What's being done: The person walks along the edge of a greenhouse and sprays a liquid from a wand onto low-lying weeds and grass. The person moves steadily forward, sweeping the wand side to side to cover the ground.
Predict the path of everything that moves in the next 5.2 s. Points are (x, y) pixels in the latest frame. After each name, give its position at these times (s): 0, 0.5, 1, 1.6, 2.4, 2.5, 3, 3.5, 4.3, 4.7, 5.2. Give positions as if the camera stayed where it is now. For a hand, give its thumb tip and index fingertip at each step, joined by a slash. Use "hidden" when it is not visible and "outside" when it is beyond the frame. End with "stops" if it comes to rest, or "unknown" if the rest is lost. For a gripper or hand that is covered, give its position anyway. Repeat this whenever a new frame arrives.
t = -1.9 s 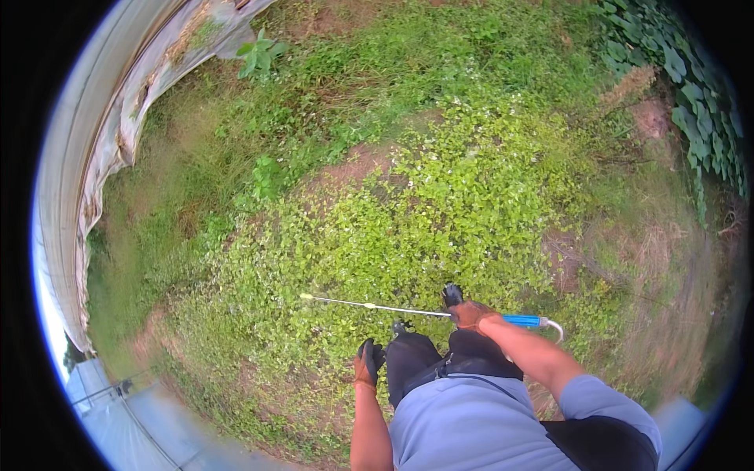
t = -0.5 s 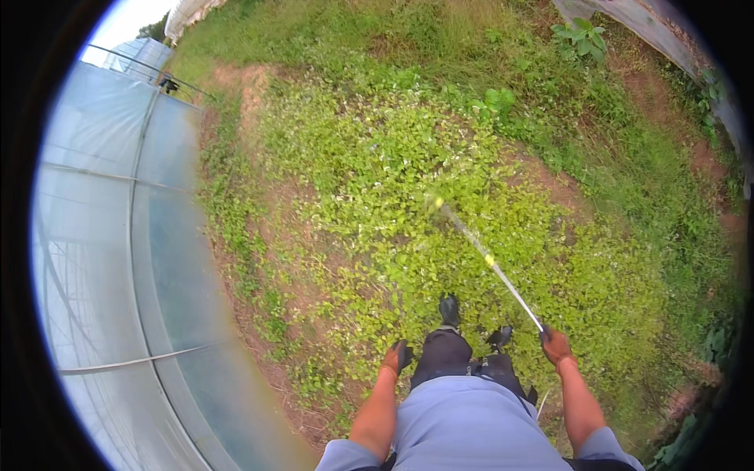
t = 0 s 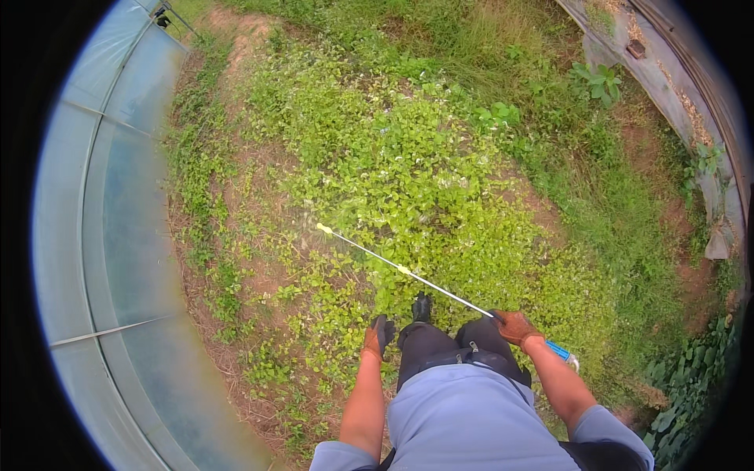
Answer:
metal spray wand with blue handle and yellow nozzle: (434, 287) (534, 222) (499, 173) (447, 146) (336, 164) (331, 196) (368, 91) (304, 154) (212, 208) (184, 254) (182, 243)
left hand: (382, 316)/(385, 316) (371, 331)/(377, 332) (371, 280)/(374, 282) (356, 294)/(360, 298) (317, 320)/(329, 318) (319, 317)/(331, 314) (294, 288)/(304, 290) (244, 219)/(255, 225) (218, 289)/(229, 287) (244, 304)/(254, 300) (228, 291)/(240, 290)
right hand: (495, 319)/(495, 314) (547, 283)/(546, 281) (535, 232)/(534, 228) (495, 194)/(495, 193) (383, 178)/(389, 178) (378, 189)/(384, 188) (396, 114)/(402, 114) (345, 142)/(352, 144) (232, 190)/(235, 190) (196, 226)/(197, 230) (190, 214)/(193, 217)

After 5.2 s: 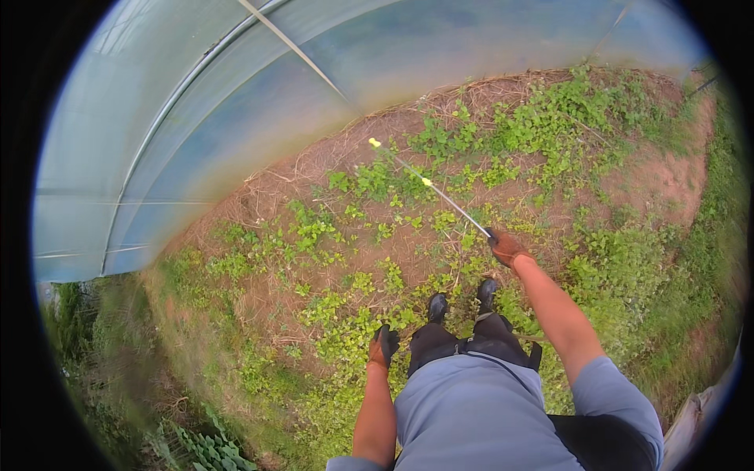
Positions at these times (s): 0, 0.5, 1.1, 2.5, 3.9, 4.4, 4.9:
metal spray wand with blue handle and yellow nozzle: (451, 204) (571, 225) (617, 263) (636, 180) (647, 215) (661, 149) (683, 113)
left hand: (385, 327)/(389, 326) (402, 307)/(403, 306) (453, 259)/(449, 261) (507, 159)/(501, 168) (636, 137)/(626, 140) (611, 104)/(605, 110) (611, 111)/(604, 118)
right hand: (490, 238)/(486, 228) (567, 273)/(567, 266) (593, 303)/(588, 304) (635, 216)/(627, 222) (643, 242)/(634, 247) (679, 184)/(677, 192) (694, 146)/(691, 152)

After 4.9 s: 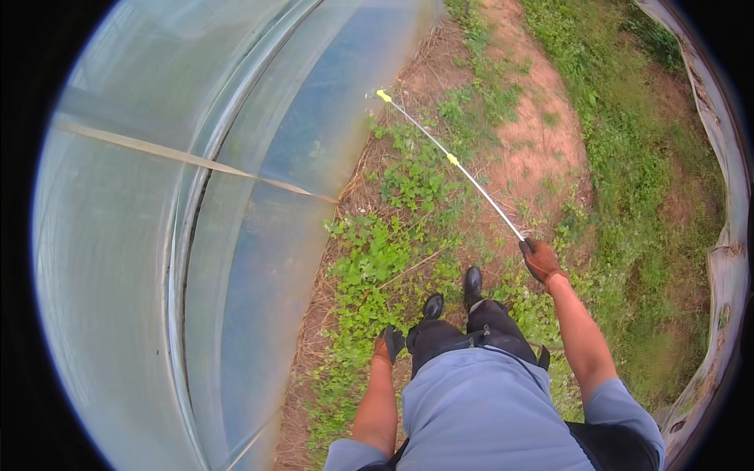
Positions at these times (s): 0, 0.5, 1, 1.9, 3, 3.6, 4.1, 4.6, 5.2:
metal spray wand with blue handle and yellow nozzle: (477, 186) (469, 290) (448, 283) (560, 221) (542, 152) (558, 105) (541, 61) (582, 138) (546, 305)
left hand: (389, 327)/(393, 326) (398, 324)/(402, 323) (399, 336)/(404, 335) (441, 272)/(438, 275) (442, 132)/(442, 141) (463, 115)/(460, 125) (476, 83)/(470, 94) (478, 69)/(477, 78) (520, 72)/(513, 80)
right hand: (523, 244)/(524, 244) (532, 318)/(536, 317) (512, 314)/(516, 314) (577, 266)/(575, 271) (571, 186)/(571, 194) (575, 136)/(574, 145) (559, 89)/(557, 98) (591, 172)/(588, 181) (504, 279)/(493, 272)

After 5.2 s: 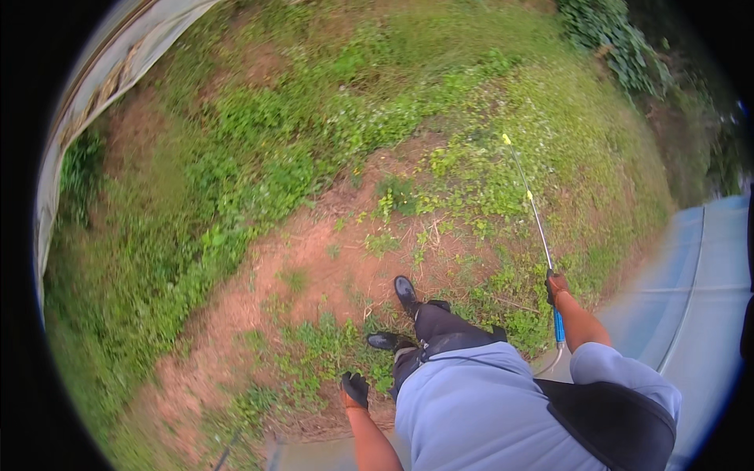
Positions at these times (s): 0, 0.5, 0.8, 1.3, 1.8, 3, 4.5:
metal spray wand with blue handle and yellow nozzle: (538, 224) (497, 251) (501, 229) (309, 314) (220, 281) (190, 362) (154, 422)
left hand: (342, 375)/(348, 371) (343, 344)/(346, 342) (348, 347)/(350, 344) (346, 414)/(350, 409) (357, 415)/(351, 415) (253, 443)/(258, 434) (210, 454)/(213, 447)
right hand: (547, 271)/(547, 281) (528, 307)/(528, 318) (506, 276)/(504, 288) (375, 307)/(379, 304) (265, 282)/(273, 280) (186, 338)/(192, 331) (136, 393)/(140, 388)

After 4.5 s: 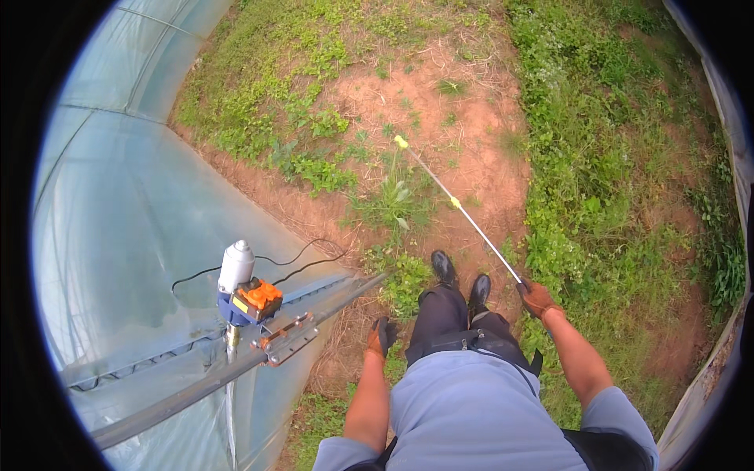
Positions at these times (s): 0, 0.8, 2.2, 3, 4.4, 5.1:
metal spray wand with blue handle and yellow nozzle: (475, 226) (519, 218) (372, 95) (303, 92) (387, 12) (455, 11)
left hand: (384, 317)/(390, 317) (397, 236)/(403, 240) (352, 163)/(362, 166) (365, 176)/(376, 176) (312, 107)/(321, 113) (306, 85)/(313, 90)
right hand: (521, 288)/(521, 287) (558, 269)/(558, 272) (415, 68)/(418, 72) (336, 51)/(339, 55) (410, 19)/(413, 25) (453, 28)/(458, 35)

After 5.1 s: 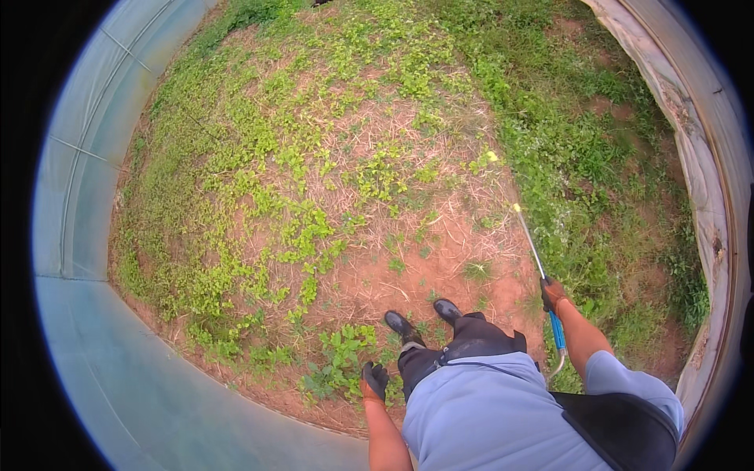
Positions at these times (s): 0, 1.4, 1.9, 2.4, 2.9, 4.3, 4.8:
metal spray wand with blue handle and yellow nozzle: (528, 235) (289, 337) (208, 331) (211, 315) (167, 296) (215, 283) (219, 249)
left hand: (368, 365)/(373, 362) (334, 395)/(342, 389) (296, 391)/(304, 384) (287, 385)/(293, 380) (231, 374)/(240, 371) (219, 357)/(229, 355) (204, 337)/(212, 335)
right hand: (539, 282)/(537, 281) (302, 292)/(305, 289) (222, 300)/(225, 295) (221, 284)/(226, 280) (179, 281)/(185, 278) (223, 274)/(232, 271) (225, 261)/(240, 262)

